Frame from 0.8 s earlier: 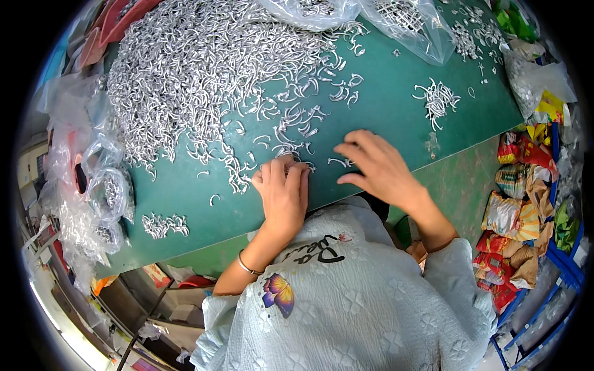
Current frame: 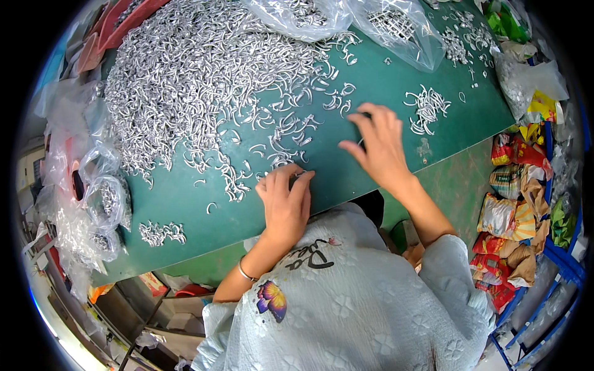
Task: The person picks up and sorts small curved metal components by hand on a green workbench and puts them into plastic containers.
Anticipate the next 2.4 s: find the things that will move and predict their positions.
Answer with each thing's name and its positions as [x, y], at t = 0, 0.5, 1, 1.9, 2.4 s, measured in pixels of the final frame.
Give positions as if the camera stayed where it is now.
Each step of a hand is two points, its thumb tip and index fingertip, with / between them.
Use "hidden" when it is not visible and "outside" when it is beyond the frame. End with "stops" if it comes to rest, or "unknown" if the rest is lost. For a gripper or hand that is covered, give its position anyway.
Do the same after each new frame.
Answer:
small bunch of curved metal pieces: [286, 156] [284, 147] [283, 163] [279, 167] [279, 167]
loose group of curved metal pieces: [339, 99] [338, 112] [330, 108] [350, 111] [355, 113]
left hand: [303, 185]/[311, 171] [308, 166]/[298, 138] [285, 170]/[286, 149] [309, 178]/[310, 153] [287, 177]/[288, 161]
right hand: [348, 141]/[353, 115] [338, 140]/[332, 119] [333, 131]/[326, 118] [343, 155]/[336, 139] [364, 136]/[366, 123]

